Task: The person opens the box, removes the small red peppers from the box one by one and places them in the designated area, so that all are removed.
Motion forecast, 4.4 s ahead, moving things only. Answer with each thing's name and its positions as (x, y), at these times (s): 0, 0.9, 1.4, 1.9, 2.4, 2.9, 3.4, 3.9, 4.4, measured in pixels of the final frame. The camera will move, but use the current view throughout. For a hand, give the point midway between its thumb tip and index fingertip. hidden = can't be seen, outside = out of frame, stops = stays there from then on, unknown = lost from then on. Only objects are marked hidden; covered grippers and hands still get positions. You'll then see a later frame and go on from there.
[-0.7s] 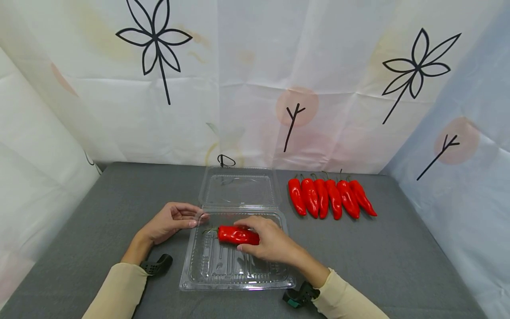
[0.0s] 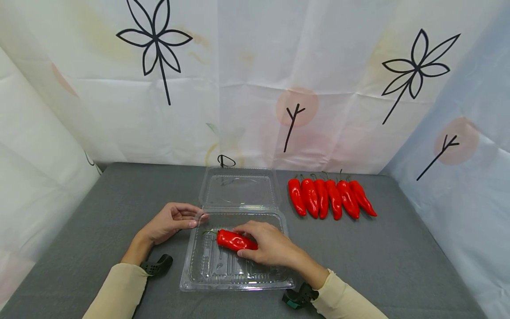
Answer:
red chili pepper: (240, 243) (241, 236) (241, 233) (244, 229) (248, 225) (252, 222) (262, 212) (275, 202) (291, 195)
right hand: (234, 244) (235, 239) (235, 234) (239, 230) (243, 228) (249, 224) (260, 215) (276, 206) (293, 198)

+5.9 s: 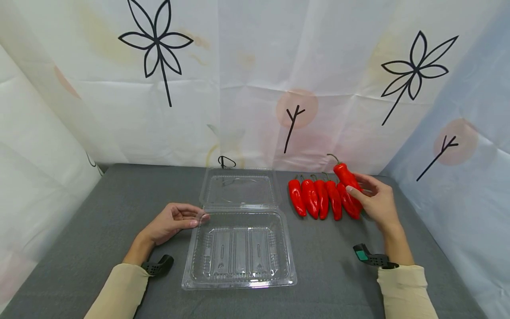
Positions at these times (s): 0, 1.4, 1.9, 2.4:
red chili pepper: (350, 183) (379, 191) (379, 195) hidden
right hand: (351, 179) (381, 188) (380, 192) unknown

